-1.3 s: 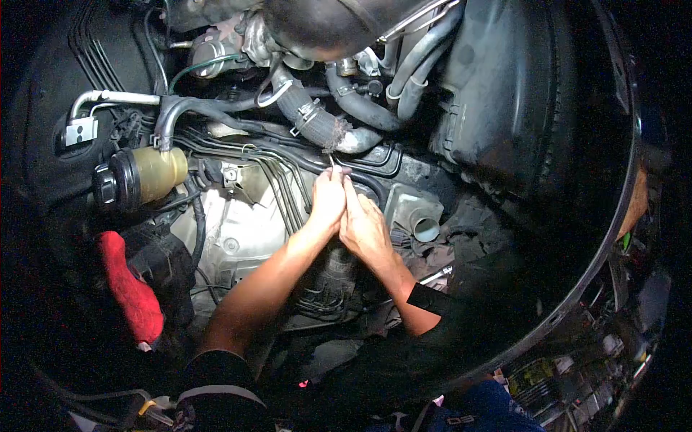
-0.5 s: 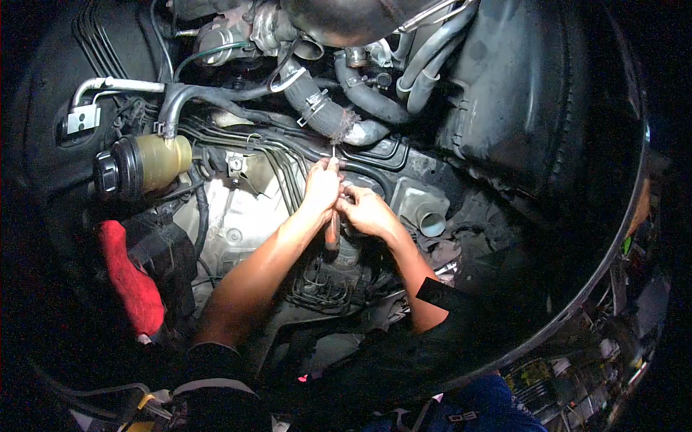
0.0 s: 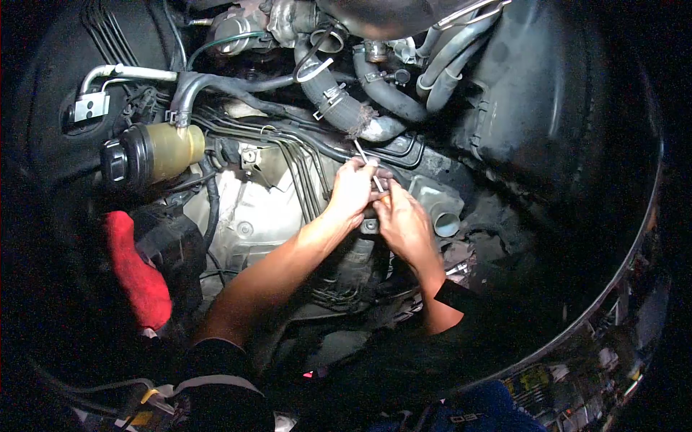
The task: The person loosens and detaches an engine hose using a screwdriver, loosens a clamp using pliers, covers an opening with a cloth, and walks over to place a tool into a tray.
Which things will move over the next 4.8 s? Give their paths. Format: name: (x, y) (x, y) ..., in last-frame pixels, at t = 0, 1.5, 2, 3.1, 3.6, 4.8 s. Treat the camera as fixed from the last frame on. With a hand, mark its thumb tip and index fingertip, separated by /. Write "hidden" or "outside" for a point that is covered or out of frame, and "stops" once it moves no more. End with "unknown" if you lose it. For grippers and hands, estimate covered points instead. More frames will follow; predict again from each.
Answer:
orange-handled screwdriver: (377, 185) (405, 147) (406, 149) (410, 145) (398, 168) (396, 183)
left hand: (376, 160)/(378, 163) (380, 129)/(394, 128) (373, 126)/(385, 128) (379, 121)/(381, 136) (375, 130)/(384, 141) (372, 144)/(384, 160)
right hand: (381, 201)/(392, 182) (409, 149)/(417, 145) (413, 151)/(432, 154) (415, 151)/(429, 143) (410, 180)/(416, 168) (402, 203)/(406, 189)

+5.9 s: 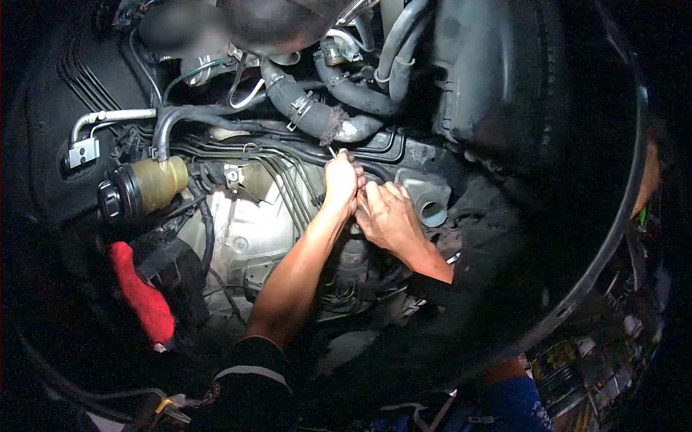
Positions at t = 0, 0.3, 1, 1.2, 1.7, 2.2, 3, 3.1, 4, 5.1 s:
orange-handled screwdriver: (355, 189) (349, 198) (362, 193) (377, 193) (396, 154) (390, 148) (383, 139) (384, 139) (380, 126) (385, 127)
left hand: (341, 148)/(352, 157) (340, 150)/(350, 161) (345, 147)/(356, 155) (364, 147)/(377, 161) (373, 121)/(391, 134) (371, 124)/(385, 134) (358, 118)/(377, 124) (357, 117)/(377, 123) (312, 107)/(320, 108) (316, 104)/(321, 104)
right hand: (362, 206)/(368, 198) (354, 222)/(359, 205) (360, 211)/(370, 200) (382, 220)/(391, 203) (414, 172)/(417, 158) (396, 151)/(401, 146) (389, 140)/(393, 140) (390, 141)/(395, 137) (372, 120)/(395, 130) (365, 116)/(381, 128)

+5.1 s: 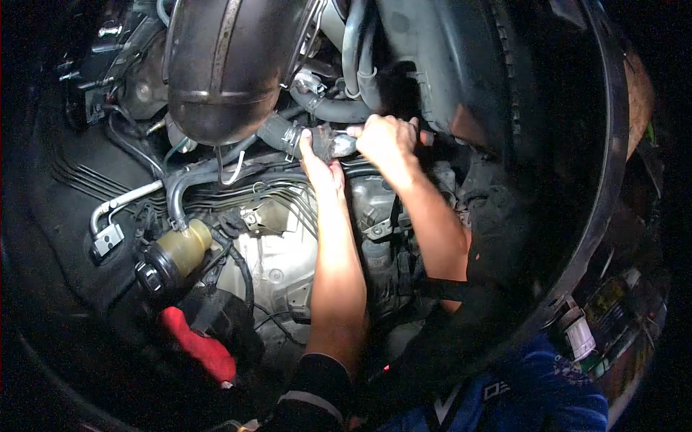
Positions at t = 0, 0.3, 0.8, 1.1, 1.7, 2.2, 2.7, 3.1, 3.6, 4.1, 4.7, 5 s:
orange-handled screwdriver: (373, 134) (373, 136) (383, 143) (377, 148) (379, 135) (374, 131) (367, 130) (366, 129) (365, 132) (373, 142) (393, 180) (386, 187)
left hand: (303, 131)/(308, 128) (305, 133)/(311, 129) (305, 132)/(308, 128) (306, 133)/(309, 127) (306, 133)/(309, 129) (347, 129)/(335, 129) (342, 127)/(331, 129) (340, 124)/(333, 127) (338, 132)/(331, 130) (298, 137)/(309, 120) (300, 134)/(306, 132) (297, 134)/(306, 129)
right hand: (351, 130)/(370, 135) (352, 130)/(367, 137) (372, 149)/(380, 136) (367, 148)/(376, 145) (376, 133)/(384, 128) (358, 130)/(384, 129) (356, 128)/(385, 123) (349, 119)/(379, 118) (352, 130)/(384, 131) (364, 144)/(382, 140) (393, 190)/(399, 178) (388, 199)/(391, 184)

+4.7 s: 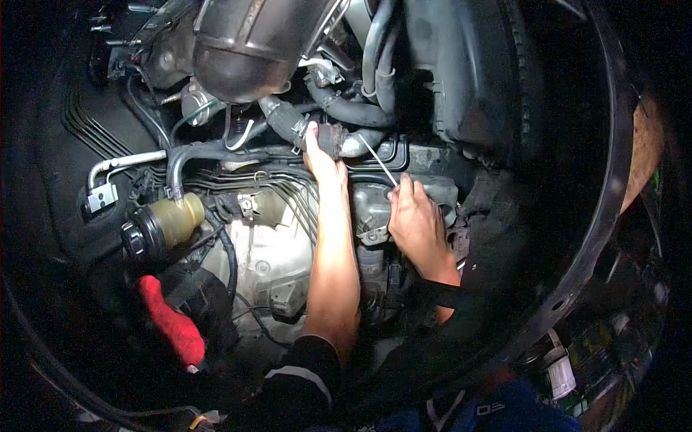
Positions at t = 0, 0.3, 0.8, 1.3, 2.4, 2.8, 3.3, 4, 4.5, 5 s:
orange-handled screwdriver: (396, 185) (389, 191) (453, 323) (622, 308) hidden hidden hidden hidden hidden hidden
left hand: (310, 128)/(317, 127) (307, 127)/(317, 125) (313, 129)/(324, 127) (331, 177)/(318, 192) unknown
right hand: (395, 195)/(403, 184) (388, 203)/(394, 188) (460, 343)/(464, 326) (617, 338)/(623, 296) unknown

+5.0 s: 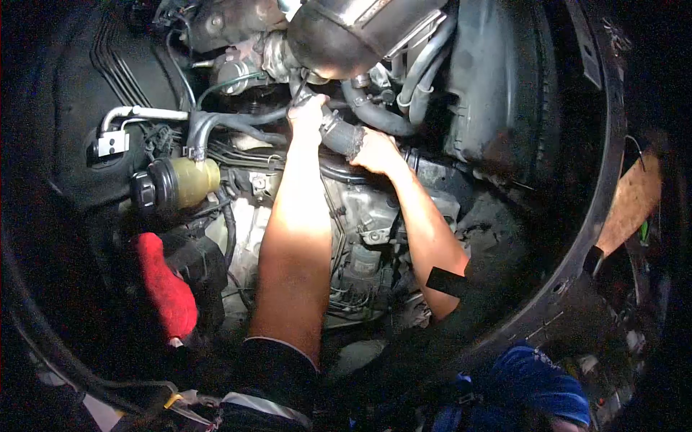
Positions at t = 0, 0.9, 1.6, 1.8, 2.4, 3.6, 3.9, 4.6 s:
ribbed rubber engine hose with clamps: (334, 131) (330, 127) (329, 125) (329, 124) (330, 126) (332, 125) (332, 125) (324, 163)
left hand: (327, 96)/(316, 101) (343, 127)/(345, 121) (344, 118)/(343, 120) (345, 118)/(345, 120) (339, 126)/(348, 123) (344, 124)/(344, 121) (341, 123)/(350, 126) (422, 387)/(374, 354)
right hand: (350, 163)/(357, 138) (384, 140)/(373, 141) (384, 128)/(373, 126) (385, 128)/(375, 125) (377, 148)/(382, 140) (352, 152)/(362, 127) (365, 197)/(375, 170) (517, 307)/(513, 297)

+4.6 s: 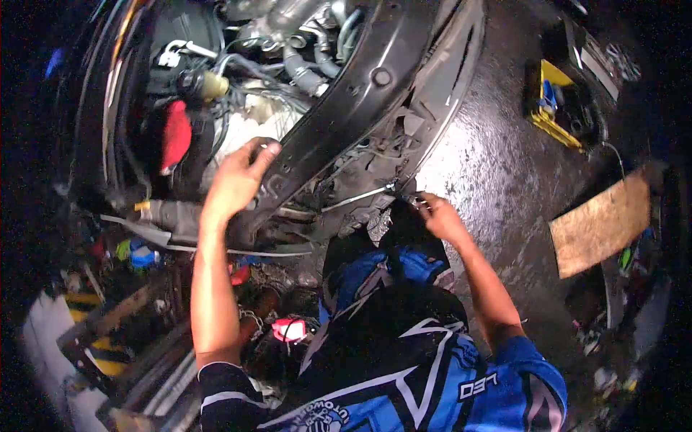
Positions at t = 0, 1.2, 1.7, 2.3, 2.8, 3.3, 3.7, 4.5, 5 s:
left hand: (278, 147)/(267, 146) (253, 169)/(248, 170) (256, 175)/(247, 173) (258, 170)/(248, 164) (259, 171)/(248, 159) (266, 163)/(243, 153) (297, 163)/(241, 154) (307, 180)/(263, 179) (287, 183)/(255, 160)
right hand: (415, 205)/(417, 202) (437, 201)/(436, 199) (406, 213)/(403, 205) (468, 258)/(472, 259) (462, 310)/(464, 309) (522, 302)/(514, 304) (532, 286)/(531, 283) (516, 212)/(511, 210) (432, 157)/(428, 150)

